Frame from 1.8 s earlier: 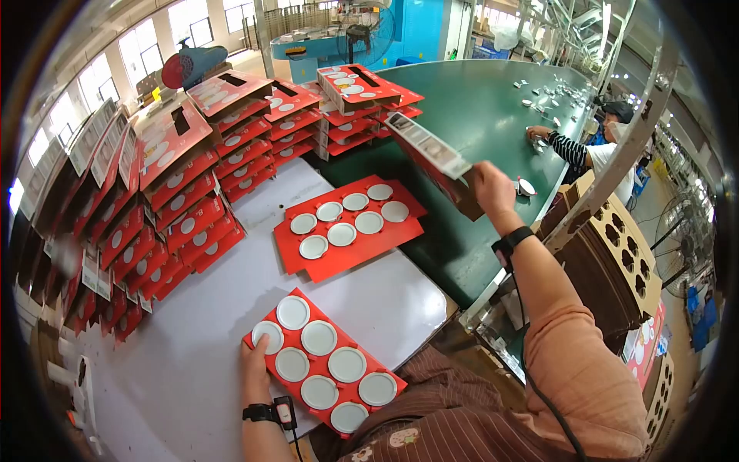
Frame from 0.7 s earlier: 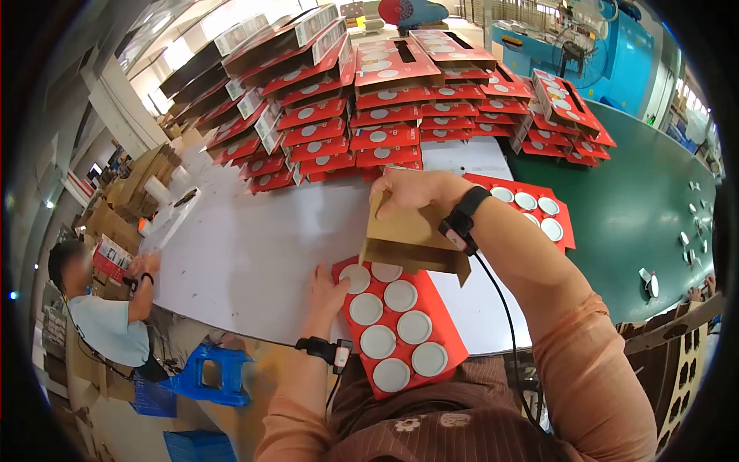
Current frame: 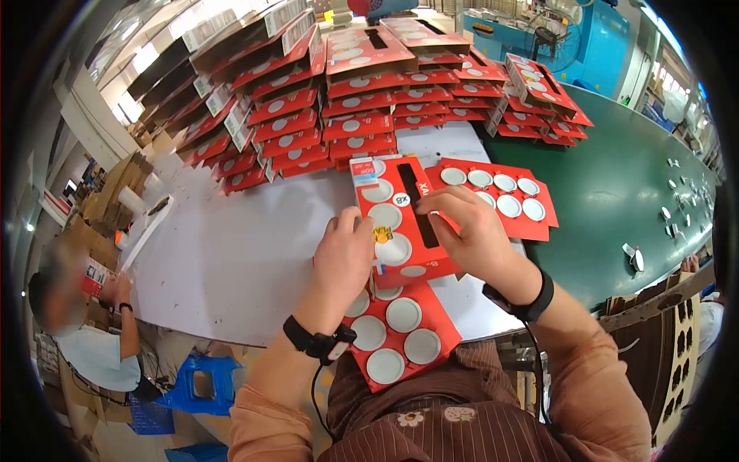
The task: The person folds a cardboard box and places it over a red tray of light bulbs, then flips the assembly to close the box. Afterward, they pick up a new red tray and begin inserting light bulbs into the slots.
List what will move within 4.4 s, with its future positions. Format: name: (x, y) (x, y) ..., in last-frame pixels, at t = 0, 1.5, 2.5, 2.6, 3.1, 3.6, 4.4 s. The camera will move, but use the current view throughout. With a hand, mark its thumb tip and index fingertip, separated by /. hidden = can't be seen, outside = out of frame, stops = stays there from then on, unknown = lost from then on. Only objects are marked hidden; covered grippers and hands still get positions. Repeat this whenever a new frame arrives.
red Xanlite cardboard box: (398, 219) (423, 222) (375, 152) (375, 148) (373, 142) (365, 151) (374, 144)
red tray of eight lights: (395, 329) (395, 329) (395, 329) (395, 329) (395, 329) (395, 329) (384, 301)
left hand: (371, 238)/(370, 218) (368, 221)/(382, 204) (324, 126)/(336, 130) (317, 123)/(341, 119) (313, 125)/(333, 124) (313, 132)/(332, 130) (324, 264)/(304, 264)
right hand: (434, 229)/(422, 215) (466, 246)/(458, 213) (426, 116)/(413, 117) (429, 113)/(409, 115) (427, 107)/(420, 97) (368, 128)/(390, 145) (398, 192)/(395, 190)

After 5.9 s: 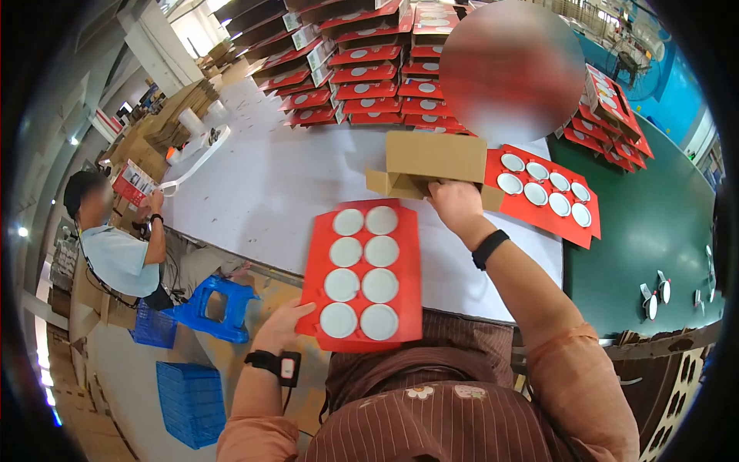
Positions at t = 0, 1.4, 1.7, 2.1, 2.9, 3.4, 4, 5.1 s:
red Xanlite cardboard box: (434, 165) (448, 164) (448, 164) (448, 164) (448, 164) (448, 164) (448, 164) (448, 152)
red tray of eight lights: (363, 273) (369, 252) (448, 279) (430, 309) (432, 287) (436, 280) (431, 275) (437, 260)
left hand: (315, 302)/(323, 298) (325, 211)/(338, 213) (417, 205)/(384, 169) (416, 227)/(404, 217) (412, 224)/(412, 218) (414, 221)/(416, 217) (408, 216)/(408, 209) (391, 199)/(384, 192)
right hand: (432, 199)/(437, 196) (398, 236)/(414, 217) (477, 263)/(489, 242) (467, 275)/(491, 238) (463, 239)/(478, 224) (466, 231)/(485, 230) (461, 229)/(482, 223) (489, 222)/(494, 213)

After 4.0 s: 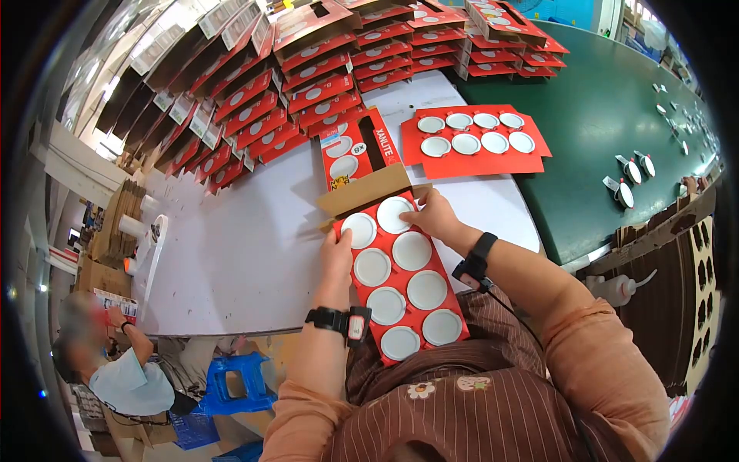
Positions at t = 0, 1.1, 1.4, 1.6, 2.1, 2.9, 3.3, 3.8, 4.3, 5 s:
red Xanlite cardboard box: (359, 157) (352, 152) (358, 164) (362, 180) (369, 191) (370, 194) (370, 194) (382, 224) (393, 252) (342, 236)
red tray of eight lights: (395, 275) (395, 259) (396, 254) (393, 246) (401, 264) (395, 268) (392, 267) (401, 284) (407, 255) (354, 243)
left hand: (348, 229)/(346, 222) (325, 222)/(316, 218) (343, 245)/(341, 243) (348, 262)/(345, 259) (376, 281)/(343, 263) (385, 307)/(386, 283) (346, 291)/(331, 275) (357, 315)/(356, 311) (363, 342)/(365, 335) (283, 298)/(273, 293)
right hand: (403, 218)/(422, 200) (428, 197)/(430, 185) (435, 207)/(431, 210) (443, 223)/(439, 225) (428, 248)/(453, 200) (436, 295)/(419, 269) (455, 257)/(442, 235) (466, 278)/(464, 276) (479, 310)/(473, 304) (429, 204)/(424, 189)

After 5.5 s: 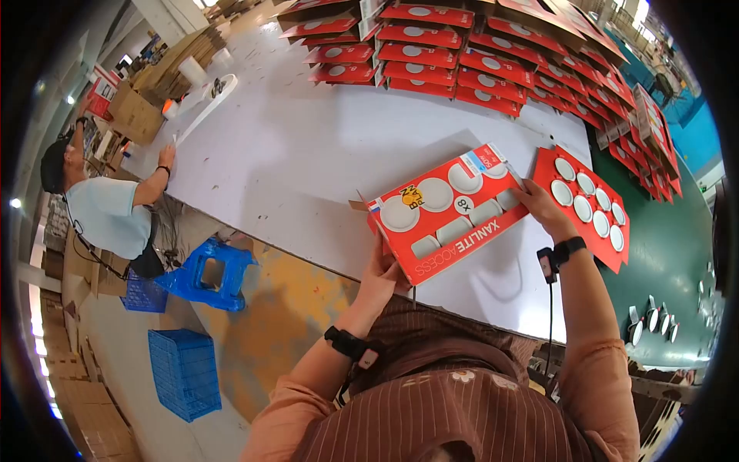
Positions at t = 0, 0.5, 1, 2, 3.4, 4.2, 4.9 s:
red Xanlite cardboard box: (448, 214) (443, 215) (407, 217) (202, 145) stops
red tray of eight lights: (455, 226) (448, 226) (419, 230) hidden hidden hidden hidden
red tray of eight lights: (583, 204) (583, 204) (583, 204) (583, 212) (524, 259) (519, 253) (518, 257)
left hand: (403, 257)/(378, 232) (384, 248)/(365, 230) (349, 251)/(353, 238) (365, 190)/(361, 179) (516, 254)/(489, 214) (524, 229)/(514, 220) (529, 200)/(517, 167)
right hand: (513, 190)/(514, 191) (516, 203)/(515, 195) (491, 207)/(489, 200) (592, 250)/(591, 244) (564, 260)/(556, 252) (553, 242)/(555, 243) (555, 246)/(554, 239)

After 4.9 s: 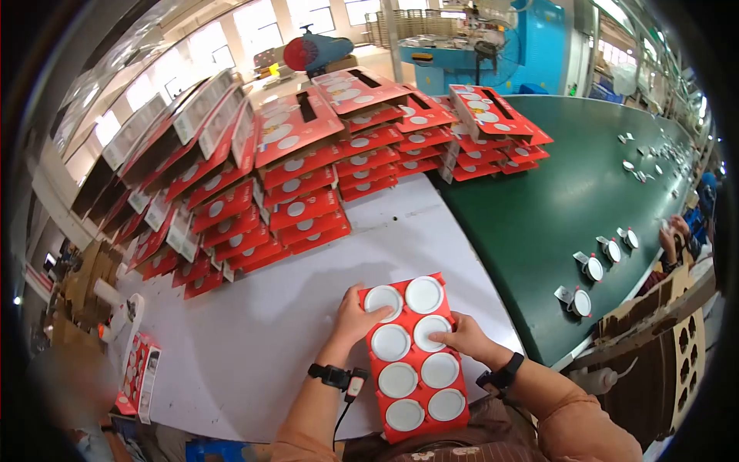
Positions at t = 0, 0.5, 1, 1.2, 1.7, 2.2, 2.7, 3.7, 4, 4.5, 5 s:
red tray of eight lights: (413, 355) (423, 362) (410, 350) (411, 348) (408, 347) (418, 373) (431, 382) (401, 397) (406, 397) (443, 377) (441, 376)
red Xanlite cardboard box: (487, 111) (487, 111) (489, 112) (489, 113) (494, 116) (491, 234) (416, 251) (428, 254) (433, 243) (437, 245) (454, 252)
left hand: (386, 311)/(361, 288) (398, 317)/(383, 301) (377, 320)/(369, 305) (373, 320)/(368, 304) (372, 318)/(367, 303) (379, 325)/(377, 313) (405, 326)/(400, 313) (362, 350)/(355, 336) (368, 348)/(361, 338) (422, 323)/(415, 307) (417, 317)/(411, 304)
right hand: (429, 335)/(433, 322) (433, 307)/(439, 290) (520, 144)/(523, 129) (518, 131)/(518, 128) (520, 131)/(519, 127) (479, 261)/(477, 259) (412, 296)/(410, 291) (446, 331)/(448, 318) (460, 309)/(470, 295) (485, 295)/(482, 289) (489, 317)/(484, 310)

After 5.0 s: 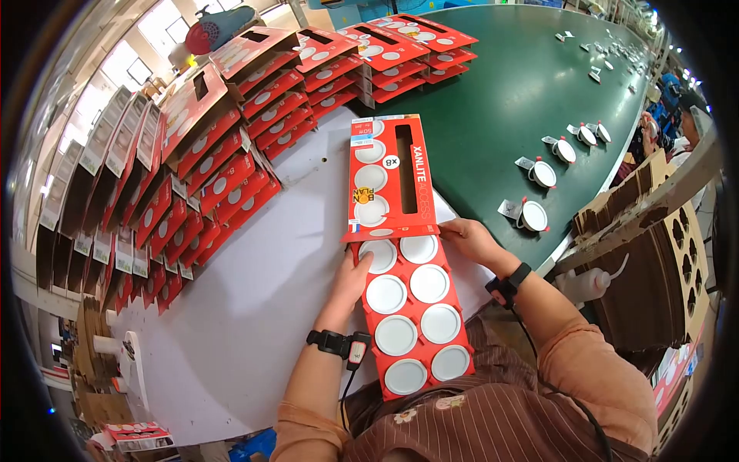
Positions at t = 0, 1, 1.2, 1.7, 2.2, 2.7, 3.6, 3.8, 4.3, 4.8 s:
red tray of eight lights: (412, 310) (423, 290) (421, 288) (421, 288) (421, 288) (420, 289) (409, 291) (404, 290) (411, 308) (412, 306)
red Xanlite cardboard box: (390, 176) (412, 159) (410, 158) (406, 158) (397, 173) (403, 166) (379, 181) (374, 194) (384, 220) (385, 223)
left hand: (368, 254)/(360, 241) (378, 239)/(373, 231) (360, 233)/(352, 224) (365, 219)/(367, 227) (368, 248)/(370, 255) (388, 231)/(393, 218) (369, 257)/(373, 244) (367, 267)/(371, 257) (386, 310)/(369, 281) (398, 332)/(362, 306)
right hand: (445, 235)/(438, 229) (458, 221)/(454, 223) (458, 218)/(457, 222) (458, 218)/(457, 223) (463, 217)/(464, 223) (455, 235)/(458, 247) (430, 236)/(437, 244) (426, 249)/(432, 252) (440, 292)/(453, 291) (443, 315)/(464, 310)

